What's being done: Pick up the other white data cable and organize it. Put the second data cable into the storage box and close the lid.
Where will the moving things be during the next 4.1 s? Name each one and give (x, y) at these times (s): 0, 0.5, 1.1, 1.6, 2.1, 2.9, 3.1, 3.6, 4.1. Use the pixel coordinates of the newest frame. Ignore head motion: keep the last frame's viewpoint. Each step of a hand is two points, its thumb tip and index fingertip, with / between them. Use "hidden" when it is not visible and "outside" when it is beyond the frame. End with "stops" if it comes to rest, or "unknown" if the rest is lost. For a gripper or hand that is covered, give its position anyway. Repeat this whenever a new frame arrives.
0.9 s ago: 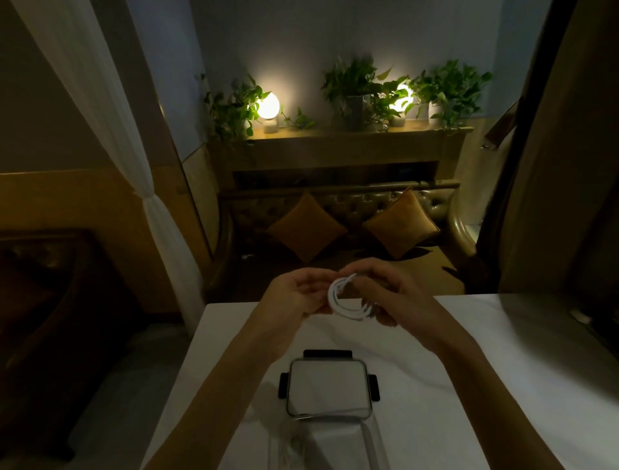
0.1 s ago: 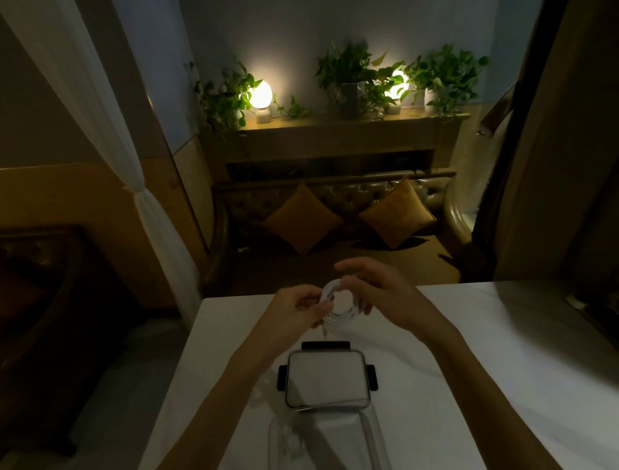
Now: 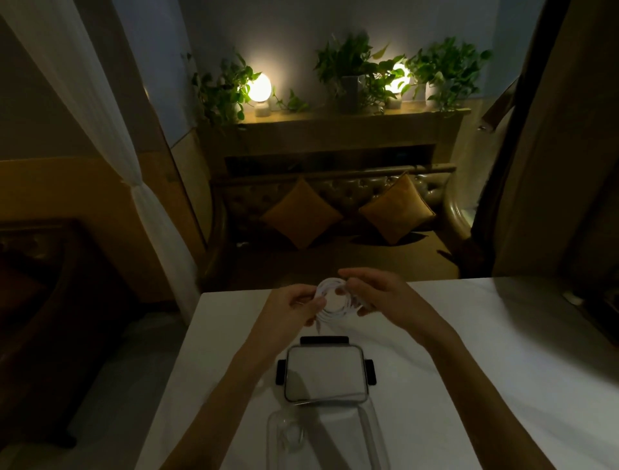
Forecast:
coiled white data cable: (334, 299) (330, 399) (321, 425) (325, 431) stops
clear lid with black latches: (325, 373) (325, 373) (325, 373) (325, 373) (324, 372) (322, 363) (325, 398) (328, 433) (329, 439)
left hand: (324, 297)/(329, 289) (281, 395)/(266, 387) (278, 446)/(273, 417) (283, 416)/(271, 401) (278, 374)/(276, 375) (274, 359)/(267, 349) (271, 399)/(273, 392) (271, 433)/(278, 431) (273, 442)/(274, 444)
right hand: (350, 281)/(338, 273) (341, 400)/(336, 398) (331, 423)/(327, 423) (348, 414)/(343, 412) (365, 374)/(371, 377) (368, 357)/(372, 350) (374, 390)/(375, 384) (378, 424)/(381, 415) (379, 429)/(383, 419)

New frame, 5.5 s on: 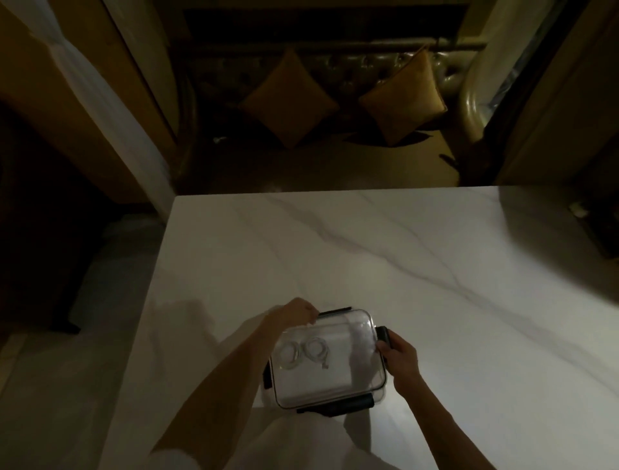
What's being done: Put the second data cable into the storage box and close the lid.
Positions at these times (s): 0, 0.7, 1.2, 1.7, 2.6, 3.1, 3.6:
clear lid with black latches: (326, 360) (321, 360) (324, 347) (324, 340) (322, 340) (339, 350) (337, 347)
clear storage box: (325, 368) (325, 368) (325, 368) (325, 368) (322, 347) (337, 356) (334, 353)
left hand: (311, 320)/(313, 322) (270, 361)/(269, 367) (266, 344)/(269, 352) (269, 339)/(270, 351) (268, 339)/(266, 350) (295, 367)/(291, 366) (303, 354)/(303, 356)
right hand: (379, 347)/(377, 333) (372, 350)/(372, 341) (373, 337)/(375, 327) (373, 330)/(375, 321) (376, 334)/(366, 336) (395, 323)/(392, 321) (360, 352)/(363, 348)

